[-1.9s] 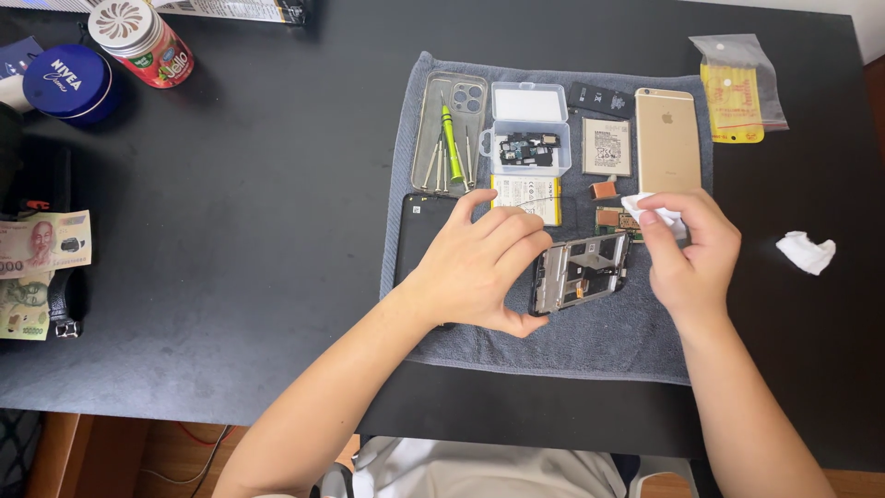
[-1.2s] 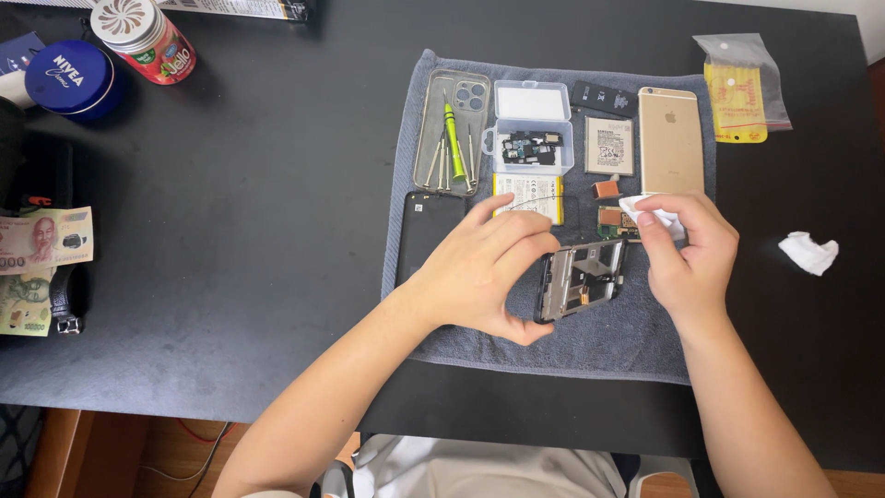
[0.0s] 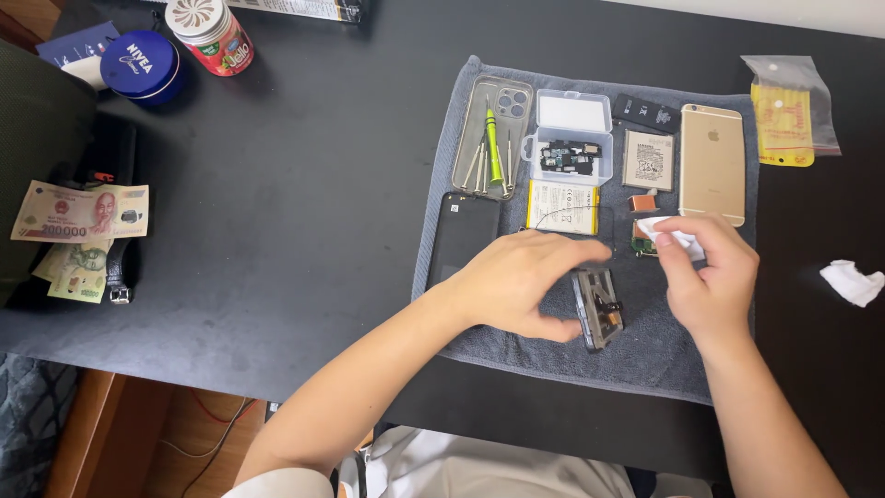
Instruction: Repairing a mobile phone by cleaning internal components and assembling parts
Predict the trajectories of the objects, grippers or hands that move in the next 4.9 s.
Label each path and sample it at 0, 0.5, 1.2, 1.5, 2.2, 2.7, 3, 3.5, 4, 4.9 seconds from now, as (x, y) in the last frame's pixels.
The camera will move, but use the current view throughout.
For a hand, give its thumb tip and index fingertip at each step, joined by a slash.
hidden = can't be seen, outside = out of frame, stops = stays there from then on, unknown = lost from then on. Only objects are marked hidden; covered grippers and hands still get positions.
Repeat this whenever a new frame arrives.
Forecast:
disassembled phone frame with exposed metal interior: (597, 307) (579, 297) (590, 279) (609, 289) (617, 362) (617, 357) (612, 352) (600, 277) (592, 279) (580, 285)
folded white cleaning wipe: (669, 234) (671, 234) (671, 234) (695, 229) (671, 229) (669, 230) (666, 231) (682, 226) (695, 227) (588, 268)
left hand: (577, 325)/(604, 255) (540, 301)/(590, 264) (570, 321)/(593, 234) (574, 339)/(596, 234) (531, 407)/(601, 287) (539, 402)/(604, 281) (544, 399)/(606, 282) (568, 316)/(581, 226) (564, 316)/(581, 236) (536, 316)/(533, 251)
right hand: (663, 233)/(659, 230) (664, 232)/(657, 229) (665, 233)/(658, 230) (689, 226)/(683, 226) (670, 236)/(660, 231) (670, 234)/(657, 228) (669, 235)/(660, 233) (676, 222)/(673, 222) (687, 223)/(680, 220) (599, 274)/(597, 278)

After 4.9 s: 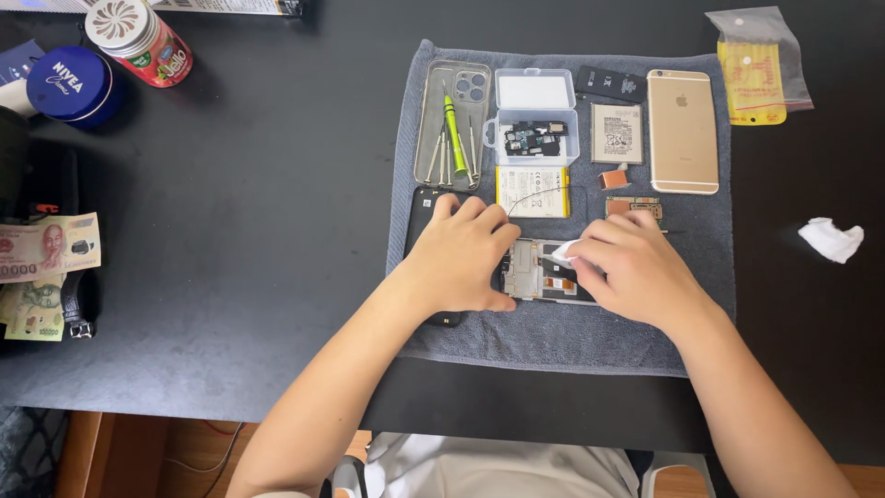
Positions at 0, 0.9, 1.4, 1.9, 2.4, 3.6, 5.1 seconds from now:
disassembled phone frame with exposed metal interior: (556, 273) (555, 278) (561, 277) (570, 278) (569, 277) (575, 276) (566, 275)
folded white cleaning wipe: (564, 253) (559, 253) (582, 257) (609, 260) (591, 259) (532, 265) (604, 259)
right hand: (575, 259)/(574, 263) (570, 259)/(567, 265) (593, 257)/(593, 266) (620, 259)/(628, 274) (607, 264)/(602, 269) (542, 275)/(539, 281) (613, 265)/(609, 274)

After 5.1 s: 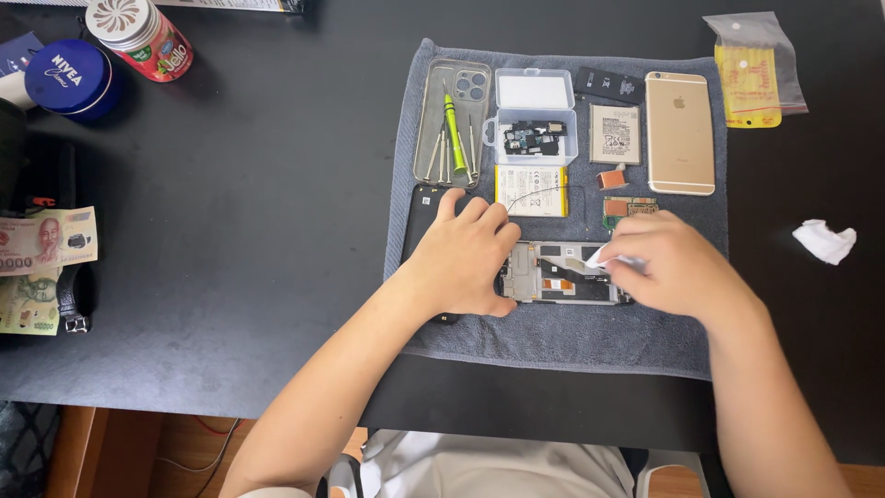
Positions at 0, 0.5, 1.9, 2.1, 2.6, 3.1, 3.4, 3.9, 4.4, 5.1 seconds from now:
folded white cleaning wipe: (602, 257) (632, 261) (597, 242) (574, 250) (575, 255) (584, 258) (581, 256) (577, 256) (586, 251) (570, 263)
left hand: (512, 307)/(500, 243) (512, 310)/(499, 241) (512, 309)/(523, 242) (513, 311)/(517, 246) (514, 312)/(513, 252) stops
right hand: (610, 263)/(606, 272) (636, 267)/(624, 274) (606, 248)/(593, 254) (585, 254)/(580, 265) (589, 257)/(585, 266) (599, 252)/(591, 263) (595, 253)/(588, 263) (593, 255)/(587, 267) (603, 254)/(588, 261) (585, 260)/(579, 272)

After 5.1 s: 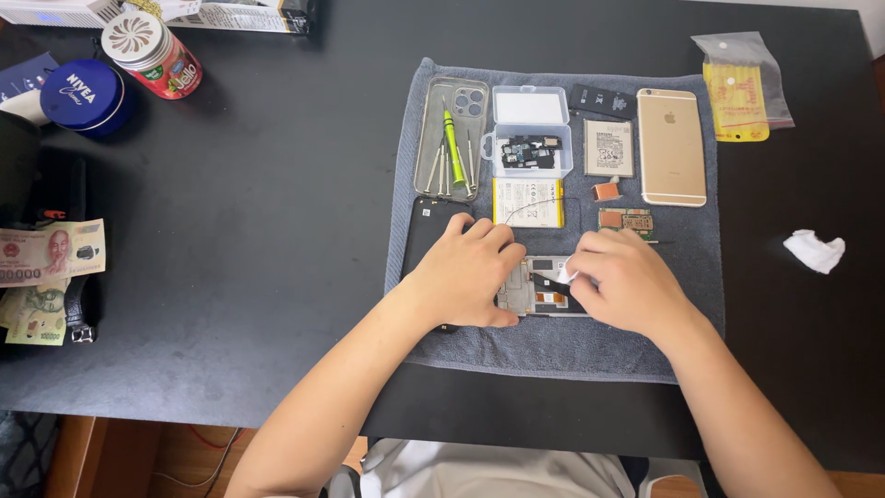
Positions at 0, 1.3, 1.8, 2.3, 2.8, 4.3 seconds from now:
disassembled phone frame with exposed metal interior: (553, 288) (555, 289) (533, 300) (533, 301) (559, 285) (532, 295)
folded white cleaning wipe: (567, 273) (528, 282) (537, 271) (536, 272) (526, 306) (538, 295)
right hand: (581, 269)/(575, 281) (544, 284)/(539, 297) (546, 276)/(534, 289) (547, 277)/(538, 290) (538, 307)/(529, 322) (556, 296)/(551, 315)

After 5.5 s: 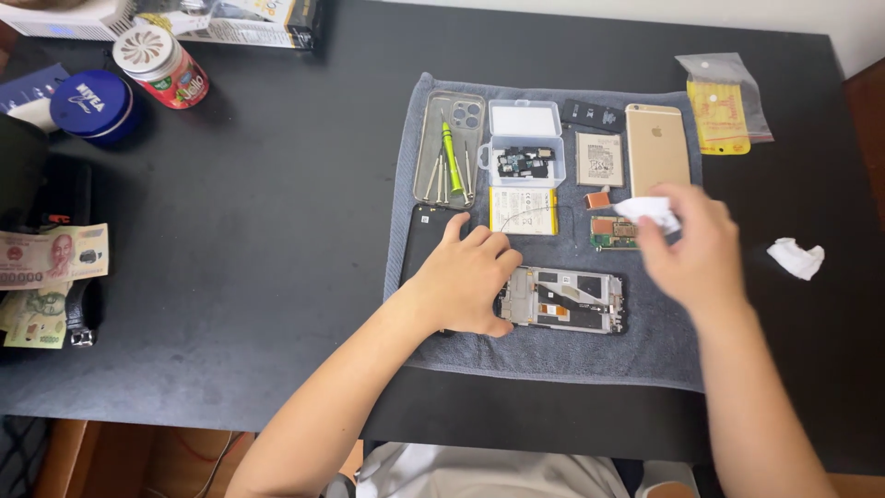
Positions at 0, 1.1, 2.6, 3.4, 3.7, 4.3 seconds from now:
disassembled phone frame with exposed metal interior: (560, 300) (559, 300) (561, 301) (558, 303) (543, 307) (598, 314)
folded white cleaning wipe: (647, 212) (678, 233) stops
small blue circuit board: (516, 163) (516, 163) (516, 163) (533, 161) (534, 160) (631, 289)
left hand: (506, 332)/(508, 266) (507, 333)/(512, 262) (497, 146)/(499, 158) (501, 153)/(510, 154) (509, 160)/(515, 148) (612, 292)/(609, 271)
right hand: (648, 224)/(655, 195) (681, 245)/(695, 224) (698, 232)/(690, 235) (607, 347)/(600, 285) (590, 357)/(586, 287) (621, 294)/(609, 259)

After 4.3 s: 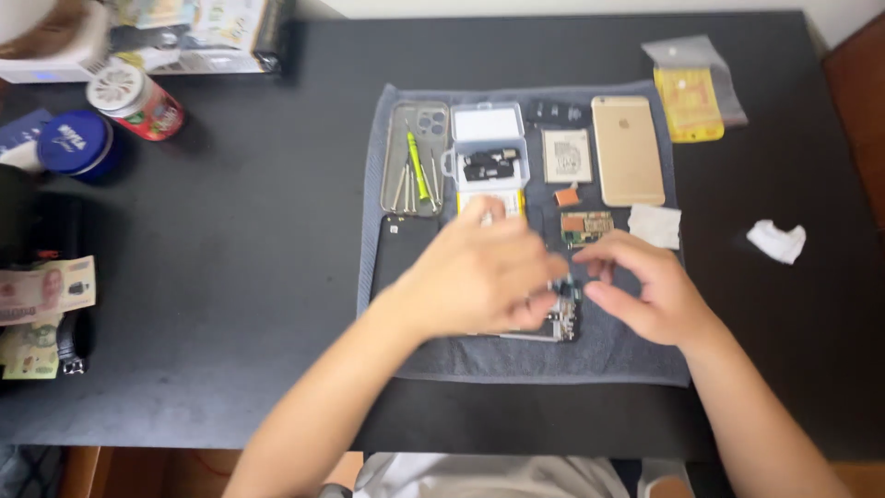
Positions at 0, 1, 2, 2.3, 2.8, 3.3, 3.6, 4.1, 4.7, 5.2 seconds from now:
disassembled phone frame with exposed metal interior: (546, 315) (527, 302) (540, 309) (512, 305) stops
small blue circuit board: (564, 289) (559, 310) (588, 287) (587, 317) (573, 322) stops
left hand: (557, 293)/(556, 271) (545, 316)/(555, 305) (542, 303)/(532, 294) (548, 336)/(567, 318) (547, 330)/(545, 322) (549, 335)/(544, 327) (549, 335)/(549, 330) (548, 335)/(544, 335) (547, 335)/(543, 339) (550, 328)/(540, 339)
right hand: (586, 292)/(574, 257) (573, 340)/(548, 301) (596, 313)/(597, 277) (598, 344)/(596, 312) (584, 346)/(584, 317) (580, 345)/(584, 317) (577, 346)/(584, 316) (585, 336)/(584, 313) (579, 343)/(591, 322) (587, 342)/(585, 317)

